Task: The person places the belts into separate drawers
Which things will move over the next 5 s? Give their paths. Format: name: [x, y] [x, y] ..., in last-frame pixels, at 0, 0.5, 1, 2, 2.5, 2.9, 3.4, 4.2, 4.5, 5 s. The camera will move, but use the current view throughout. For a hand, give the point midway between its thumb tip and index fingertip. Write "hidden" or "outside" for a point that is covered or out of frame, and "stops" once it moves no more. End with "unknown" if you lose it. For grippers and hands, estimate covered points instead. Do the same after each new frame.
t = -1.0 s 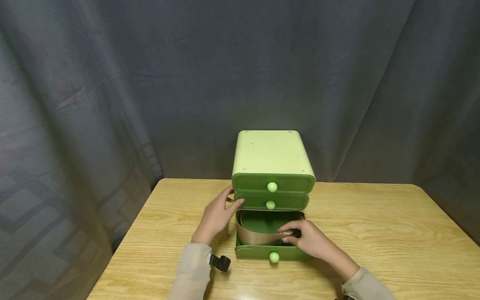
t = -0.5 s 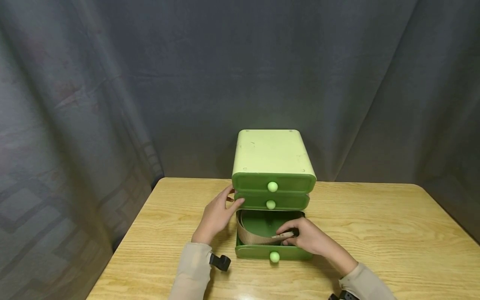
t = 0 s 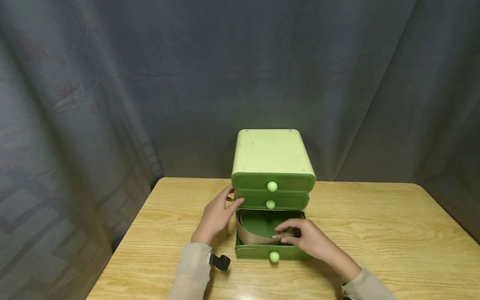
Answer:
tan woven belt: [263, 239] [262, 240] [263, 240] [263, 240] [263, 240] [263, 240] [263, 240] [264, 235] [264, 232] [264, 228]
green drawer with round knob: [274, 239] [274, 239] [274, 239] [274, 239] [274, 239] [273, 239] [273, 239] [273, 235] [273, 233] [273, 229]
right hand: [281, 239] [274, 241] [277, 246] [278, 265] [277, 267] [276, 265] [276, 262] [276, 255] [276, 252] [275, 245]

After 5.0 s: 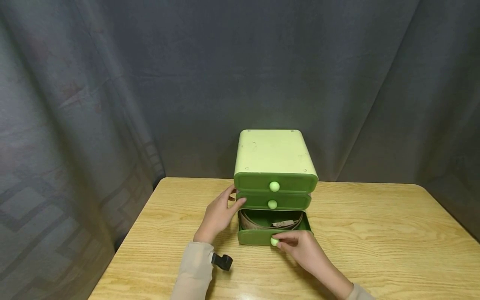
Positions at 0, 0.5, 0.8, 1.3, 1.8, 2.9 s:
tan woven belt: [265, 227] [265, 223] [265, 219] [265, 215] hidden hidden
green drawer with round knob: [275, 229] [273, 226] [272, 224] [271, 221] [271, 219] [271, 216]
right hand: [277, 245] [276, 240] [275, 237] [274, 232] [274, 227] [273, 224]

